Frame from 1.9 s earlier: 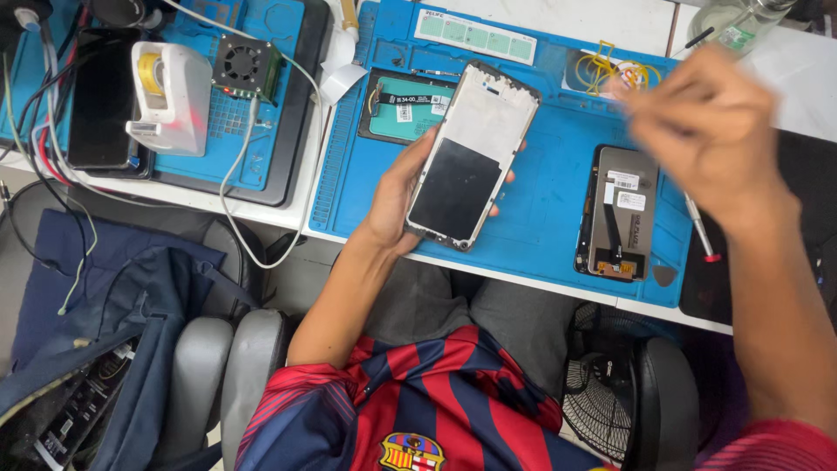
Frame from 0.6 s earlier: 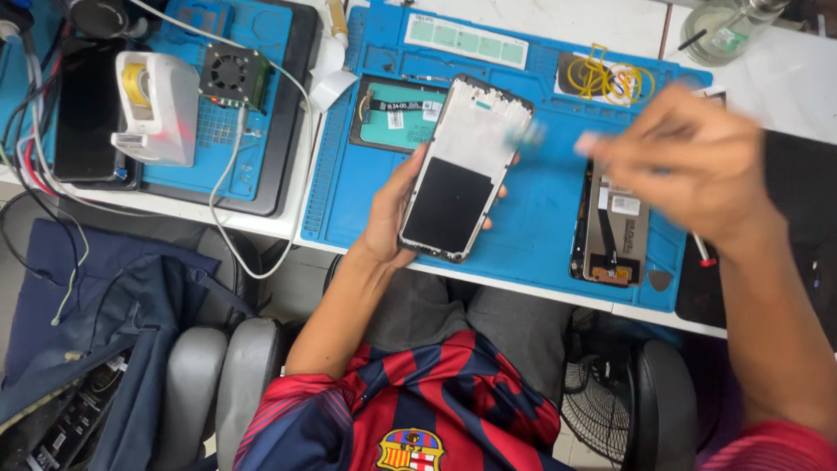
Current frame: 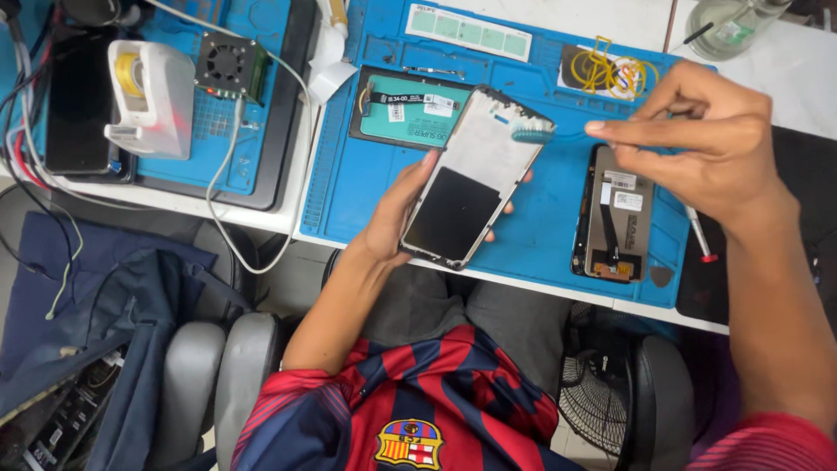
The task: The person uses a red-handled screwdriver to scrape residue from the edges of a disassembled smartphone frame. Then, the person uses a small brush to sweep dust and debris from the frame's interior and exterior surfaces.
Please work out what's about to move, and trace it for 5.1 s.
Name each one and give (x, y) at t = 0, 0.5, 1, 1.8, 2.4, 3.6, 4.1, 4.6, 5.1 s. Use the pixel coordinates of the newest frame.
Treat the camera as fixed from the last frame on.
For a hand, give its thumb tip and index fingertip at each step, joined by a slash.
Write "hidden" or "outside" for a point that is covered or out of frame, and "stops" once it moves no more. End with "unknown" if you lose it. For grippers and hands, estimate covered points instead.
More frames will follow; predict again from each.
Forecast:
silver and black smartphone frame: (476, 178) (480, 201) (482, 205) (478, 197) (477, 201) (455, 154) (426, 114) (384, 101) (301, 99)
blue toothbrush: (599, 133) (606, 84) (572, 117) (585, 121) (582, 123) (547, 190) (522, 200) (506, 191) (461, 184)
left hand: (432, 149)/(502, 150) (439, 165)/(509, 174) (441, 160)/(511, 166) (438, 162)/(503, 163) (436, 166)/(500, 166) (401, 125)/(475, 121) (370, 96)/(451, 74) (327, 99)/(397, 59) (250, 142)/(285, 55)
right hand: (608, 155)/(599, 132) (619, 113)/(601, 87) (589, 147)/(570, 116) (595, 156)/(577, 123) (595, 152)/(576, 121) (568, 202)/(552, 184) (550, 207)/(520, 181) (524, 212)/(505, 179) (468, 207)/(462, 175)

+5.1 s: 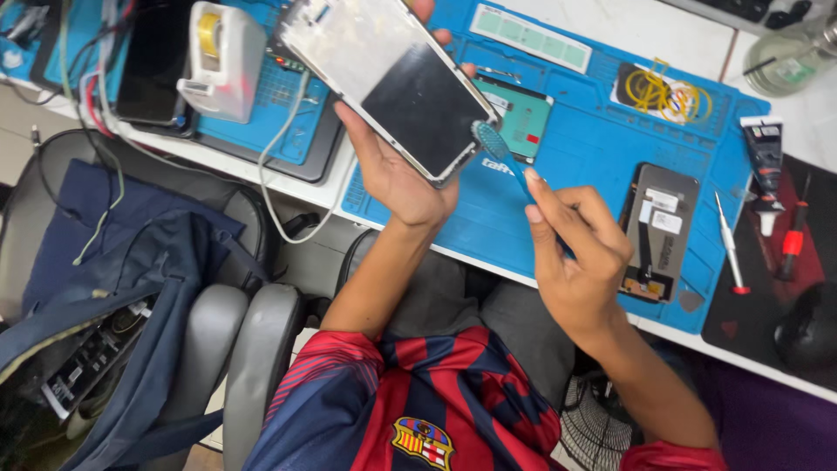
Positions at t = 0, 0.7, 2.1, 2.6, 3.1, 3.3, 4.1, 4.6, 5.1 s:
silver and black smartphone frame: (390, 76) (363, 94) (515, 137) (516, 162) (524, 170) (523, 172) (520, 164) (499, 154) (496, 154)
blue toothbrush: (527, 183) (511, 192) (499, 210) (510, 216) (543, 188) (622, 89) (627, 82) (636, 115) (622, 145)
left hand: (334, 110)/(384, 32) (307, 132)/(365, 47) (467, 113)/(533, 130) (433, 109)/(540, 142) (445, 117)/(548, 151) (445, 119)/(560, 142) (482, 121)/(560, 144) (456, 114)/(536, 124) (454, 115)/(532, 123)
right hand: (529, 208)/(531, 175) (504, 217)/(502, 187) (547, 225)/(491, 212) (562, 218)/(514, 206) (594, 196)/(545, 183) (639, 124)/(612, 98) (634, 116)/(622, 89) (649, 132)/(640, 105) (638, 179)/(621, 146)

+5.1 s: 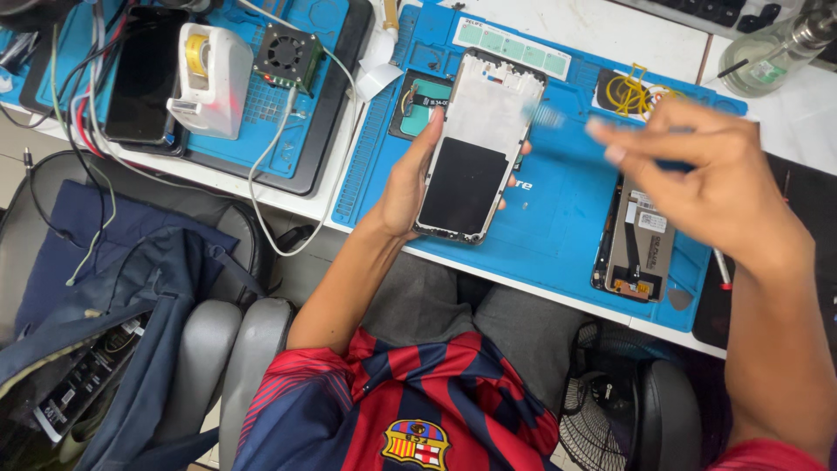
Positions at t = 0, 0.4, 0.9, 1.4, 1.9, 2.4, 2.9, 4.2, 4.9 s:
silver and black smartphone frame: (480, 147) (476, 135) (481, 128) (484, 117) (441, 98) (414, 84) (401, 82) (381, 93) (400, 99)
blue toothbrush: (602, 131) (572, 158) (518, 218) (526, 131) (502, 162) (492, 205) (517, 180) (536, 191) (574, 177)
left hand: (435, 110)/(513, 114) (427, 98)/(509, 111) (431, 92)/(511, 90) (428, 92)/(509, 81) (387, 93)/(458, 57) (355, 89)/(419, 39) (338, 95)/(393, 31) (317, 126)/(373, 45) (325, 112)/(393, 39)
right hand: (619, 164)/(600, 132) (593, 189)/(571, 160) (546, 218)/(521, 196) (544, 166)/(528, 128) (515, 197)/(497, 157) (507, 228)/(489, 186) (520, 217)/(509, 180) (550, 208)/(547, 178) (581, 200)/(572, 170)

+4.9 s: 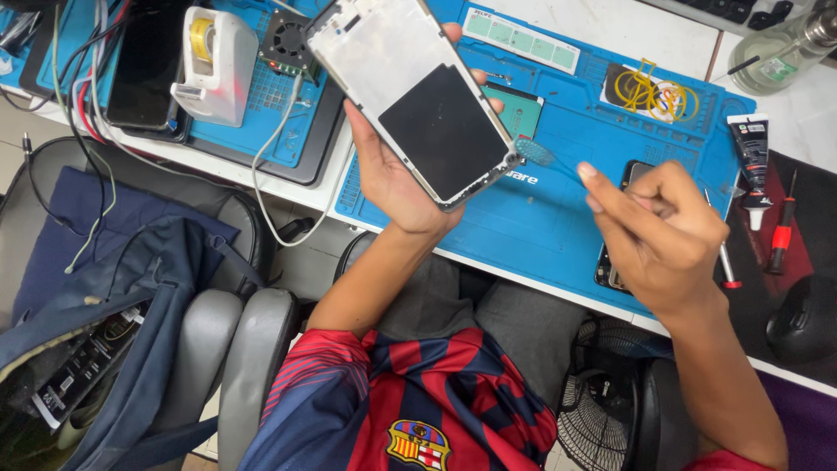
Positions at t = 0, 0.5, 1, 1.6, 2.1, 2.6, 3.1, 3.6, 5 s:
silver and black smartphone frame: (415, 96) (471, 92) (515, 133) (518, 143) (527, 149) (508, 126) (498, 122) (479, 113) (393, 82)
blue toothbrush: (586, 181) (616, 158) (573, 200) (618, 150) (618, 87) (541, 154) (531, 156) (519, 167) (510, 217)
left hand: (340, 106)/(411, 35) (402, 67)/(502, 48) (464, 86)/(552, 93) (476, 89)/(556, 103) (484, 103)/(565, 125) (394, 85)/(533, 97) (393, 79)/(531, 100) (413, 64)/(512, 62) (310, 100)/(383, 21)
right hand: (591, 204)/(584, 173) (622, 183)/(611, 153) (619, 196)/(601, 180) (612, 172)/(591, 144) (628, 125)/(616, 85) (559, 188)/(533, 149) (558, 198)/(532, 150) (550, 210)/(520, 163) (530, 248)/(506, 203)

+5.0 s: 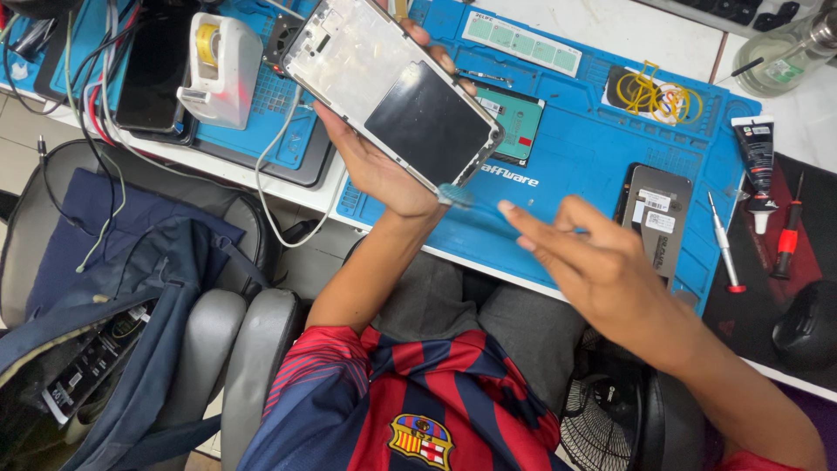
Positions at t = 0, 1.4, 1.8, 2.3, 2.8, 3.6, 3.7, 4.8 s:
silver and black smartphone frame: (392, 86) (504, 163) (521, 196) (520, 148) (505, 115) (453, 107) (447, 111) (411, 118)
blue toothbrush: (510, 218) (637, 129) (645, 144) (590, 177) (599, 191) (586, 229) (570, 236) (564, 242)
left hand: (312, 105)/(381, 27) (439, 110)/(541, 120) (475, 131)/(562, 167) (463, 82)/(563, 110) (440, 56)/(547, 69) (363, 87)/(481, 49) (358, 94)/(476, 48) (318, 149)/(412, 46)
right hand: (530, 249)/(506, 204) (675, 155)/(644, 125) (668, 169)/(642, 132) (609, 221)/(579, 183) (612, 227)/(587, 189) (595, 245)/(592, 211) (574, 257)/(568, 226) (550, 262)/(554, 236)

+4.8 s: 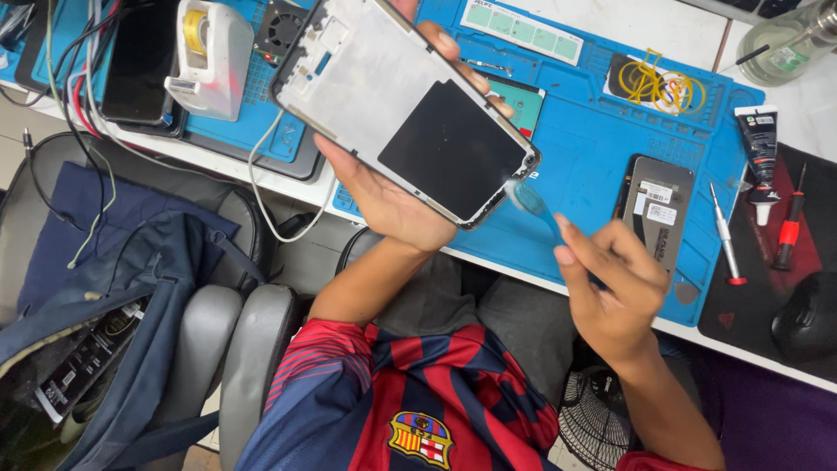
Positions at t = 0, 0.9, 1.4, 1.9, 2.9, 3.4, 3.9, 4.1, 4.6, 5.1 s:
silver and black smartphone frame: (403, 107) (412, 118) (457, 133) (517, 135) (563, 144) (568, 148) (565, 161) (563, 170) (566, 161) (549, 149)
blue toothbrush: (561, 234) (519, 259) (496, 238) (555, 199) (589, 278) (605, 247) (595, 199) (668, 122) (659, 136) (613, 216)
left hand: (304, 142)/(402, 29) (328, 166)/(441, 37) (362, 156)/(487, 69) (439, 137)/(554, 85) (532, 73)/(626, 103) (538, 73)/(622, 118) (532, 82)/(620, 133) (521, 88)/(620, 143) (497, 77)/(616, 143) (515, 71)/(612, 106)
right hand: (547, 255)/(551, 229) (541, 293)/(519, 249) (514, 269)/(498, 221) (571, 230)/(568, 183) (630, 284)/(588, 251) (640, 259)/(620, 237) (632, 233)/(596, 200) (680, 166)/(671, 125) (673, 180)/(656, 137) (653, 232)/(631, 201)

